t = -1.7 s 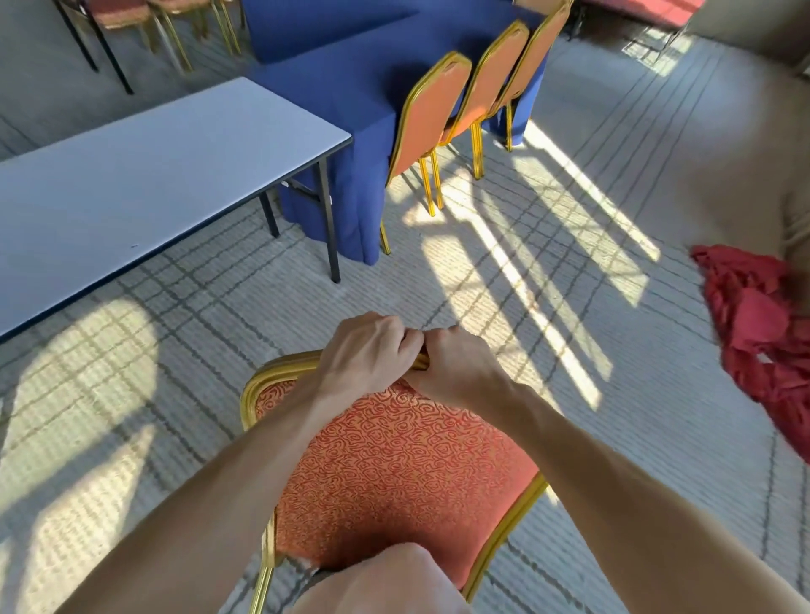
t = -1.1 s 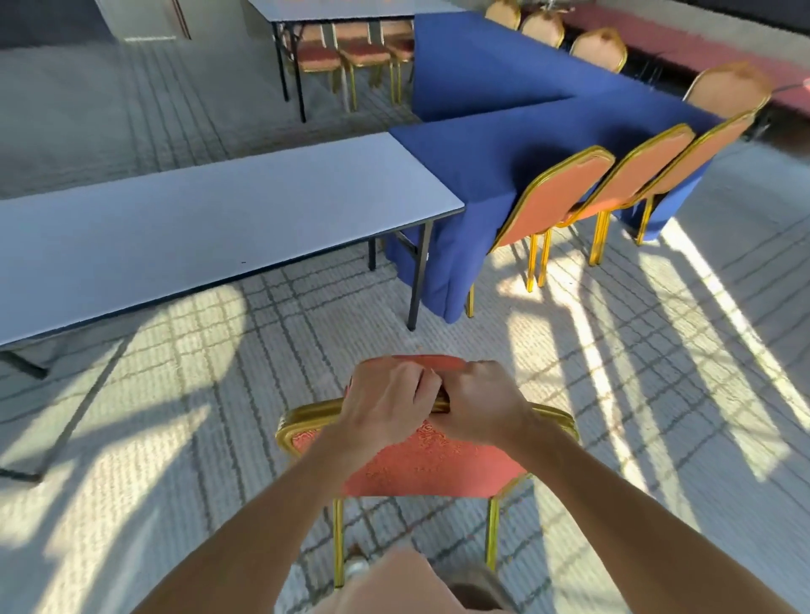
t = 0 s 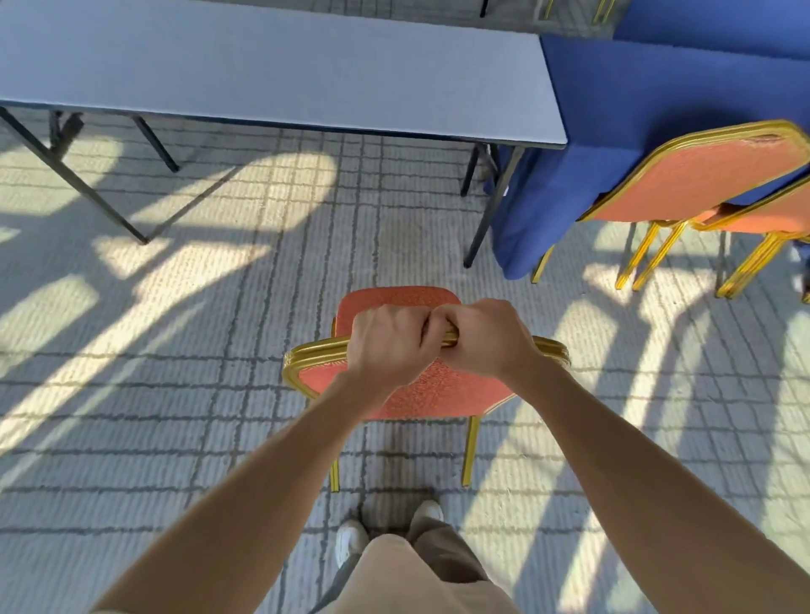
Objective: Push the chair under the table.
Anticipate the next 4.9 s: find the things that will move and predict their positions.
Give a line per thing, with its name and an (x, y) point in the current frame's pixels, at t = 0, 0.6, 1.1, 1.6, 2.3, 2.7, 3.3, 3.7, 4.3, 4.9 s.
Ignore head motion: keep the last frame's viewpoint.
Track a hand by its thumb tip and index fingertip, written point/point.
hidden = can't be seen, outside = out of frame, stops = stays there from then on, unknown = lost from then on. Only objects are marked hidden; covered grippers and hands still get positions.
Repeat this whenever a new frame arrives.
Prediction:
orange banquet chair with gold frame: (415, 380) (413, 367) (422, 352) (424, 259) (430, 230) (432, 197) (429, 187) (434, 188) (438, 191) (445, 184)
left hand: (433, 305)/(414, 344) (435, 269)/(420, 303) (436, 251)/(422, 288) (448, 192)/(435, 217) (463, 148)/(447, 174) (467, 112)/(455, 137) (450, 83)/(439, 102) (453, 70)/(442, 91) (452, 83)/(444, 104) (450, 82)/(444, 98)
right hand: (441, 336)/(441, 337) (438, 300)/(452, 301) (446, 282)/(454, 286) (449, 217)/(456, 224) (459, 170)/(474, 182) (463, 140)/(472, 147) (449, 112)/(464, 112) (448, 92)/(456, 101) (458, 106)/(465, 98) (459, 96)/(455, 91)

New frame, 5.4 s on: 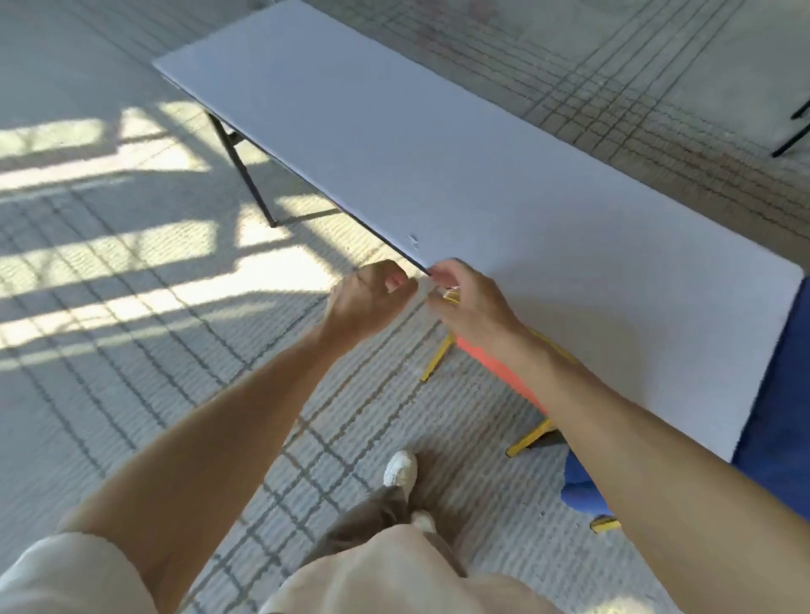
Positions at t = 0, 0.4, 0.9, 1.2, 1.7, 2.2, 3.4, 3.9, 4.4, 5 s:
left hand: (414, 278)/(405, 282) outside unknown
right hand: (431, 297)/(431, 274) outside unknown

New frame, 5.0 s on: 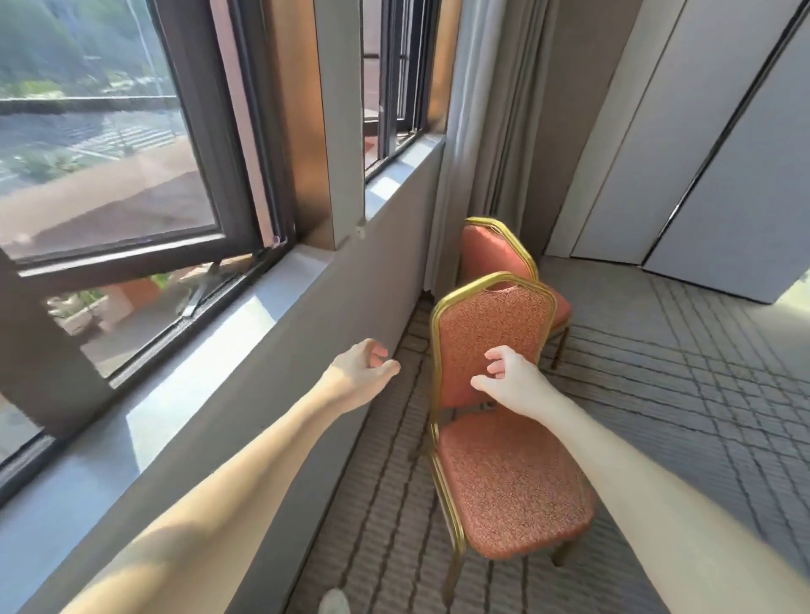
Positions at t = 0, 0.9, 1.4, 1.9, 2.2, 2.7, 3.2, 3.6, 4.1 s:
orange banquet chair with gold frame: (504, 424) hidden hidden (510, 473) (525, 475) (518, 479) (525, 499) (556, 576) outside
left hand: (393, 363)/(388, 356) (477, 258)/(476, 262) (526, 264)/(525, 270) (601, 309)/(588, 314) (637, 330)/(613, 330) (640, 334)/(617, 332) (681, 365)/(656, 366) outside/(796, 507) outside

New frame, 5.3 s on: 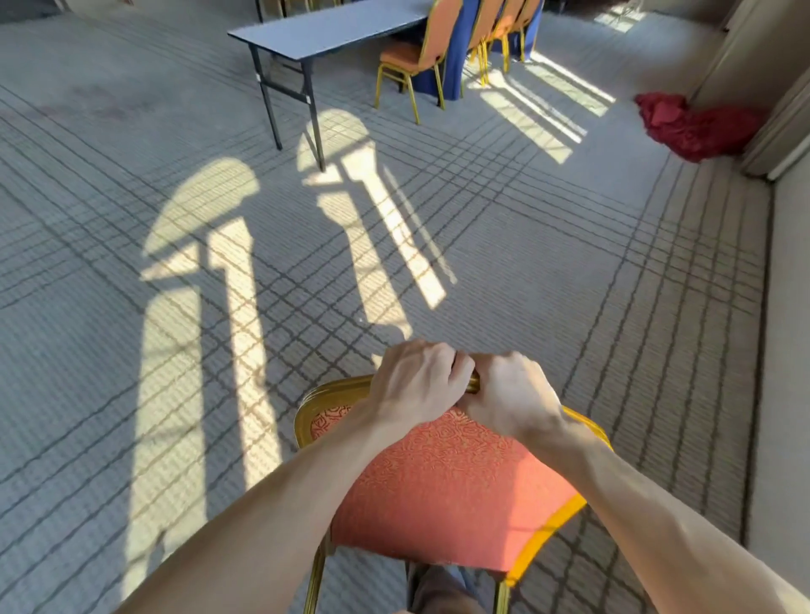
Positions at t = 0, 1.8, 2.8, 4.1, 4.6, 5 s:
orange banquet chair with gold frame: (445, 487) (477, 153) (490, 83) (479, 37) (472, 20) (470, 20)
left hand: (459, 348)/(435, 378) (487, 97)/(475, 115) (492, 64)/(485, 76) (475, 9)/(469, 16) (470, 1)/(465, 15) (468, 12)/(466, 17)
right hand: (447, 392)/(457, 371) (478, 128)/(486, 130) (488, 79)/(489, 84) (473, 21)/(476, 24) (469, 15)/(469, 17) (468, 20)/(468, 23)

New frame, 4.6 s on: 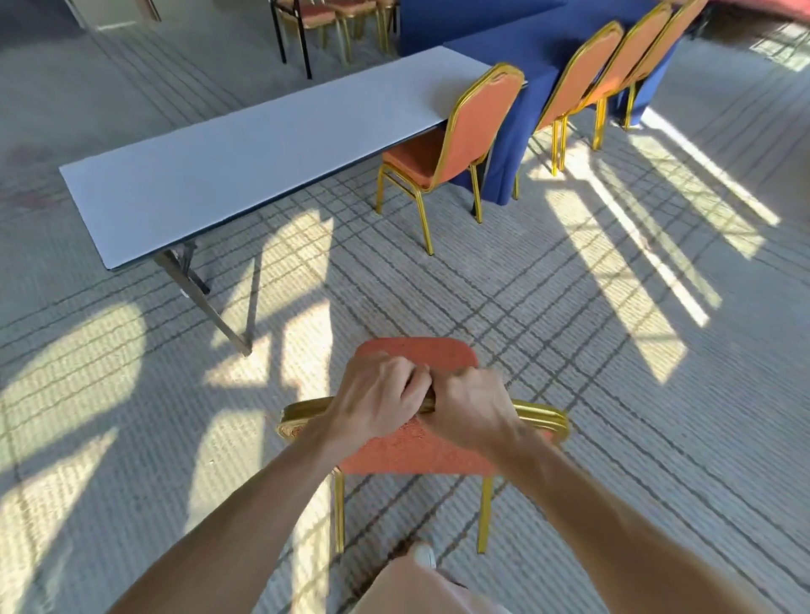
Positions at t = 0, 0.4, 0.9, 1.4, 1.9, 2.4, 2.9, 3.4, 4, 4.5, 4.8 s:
orange banquet chair with gold frame: (418, 430) (442, 352) (433, 280) (414, 193) (423, 144) (477, 129) (490, 123) (478, 120) (444, 100) (436, 77) (426, 73)
left hand: (422, 361)/(399, 394) (440, 328)/(424, 355) (429, 224)/(415, 246) (419, 134)/(410, 163) (417, 106)/(410, 135) (461, 125)/(458, 152) (460, 118)/(461, 139) (455, 114)/(459, 134) (442, 108)/(444, 129) (413, 70)/(410, 97) (400, 63)/(402, 83)
right hand: (412, 401)/(422, 389) (433, 354)/(438, 347) (423, 251)/(427, 248) (413, 164)/(420, 165) (418, 138)/(420, 137) (464, 147)/(461, 149) (466, 139)/(466, 141) (462, 135)/(462, 137) (448, 123)/(448, 126) (419, 91)/(420, 93) (409, 81)/(409, 83)

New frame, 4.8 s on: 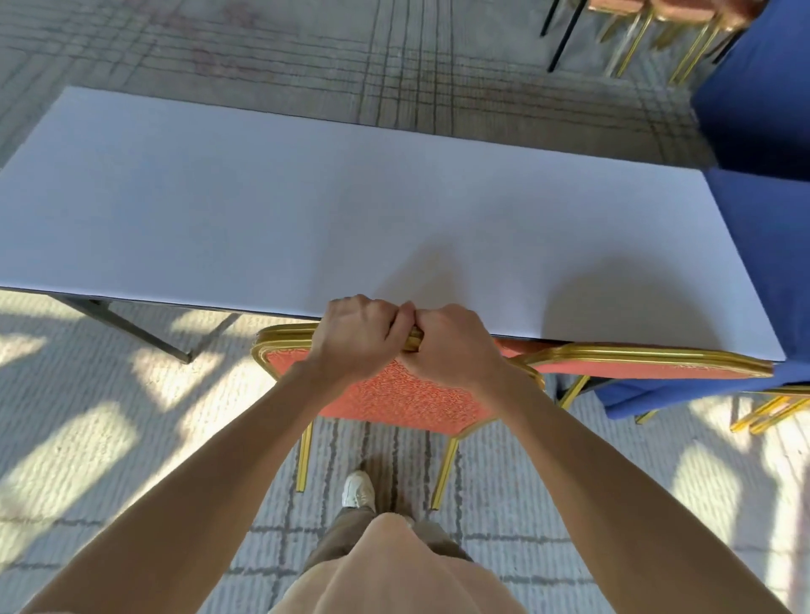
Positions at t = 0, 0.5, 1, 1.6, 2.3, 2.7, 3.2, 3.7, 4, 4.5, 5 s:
orange banquet chair with gold frame: (399, 392) (389, 365) (401, 319) (390, 306) (380, 324) (387, 324) (370, 346) (370, 346) hidden hidden hidden
left hand: (407, 299)/(385, 334) (414, 281)/(395, 317) (409, 278)/(389, 313) (407, 267)/(389, 303) (398, 297)/(383, 327) (395, 299)/(384, 325) (219, 353)/(213, 353) outside unknown
right hand: (398, 341)/(408, 337) (406, 319)/(418, 317) (406, 315)/(413, 314) (403, 304)/(412, 304) (395, 330)/(406, 329) (392, 340)/(401, 329) (239, 363)/(234, 330) outside unknown

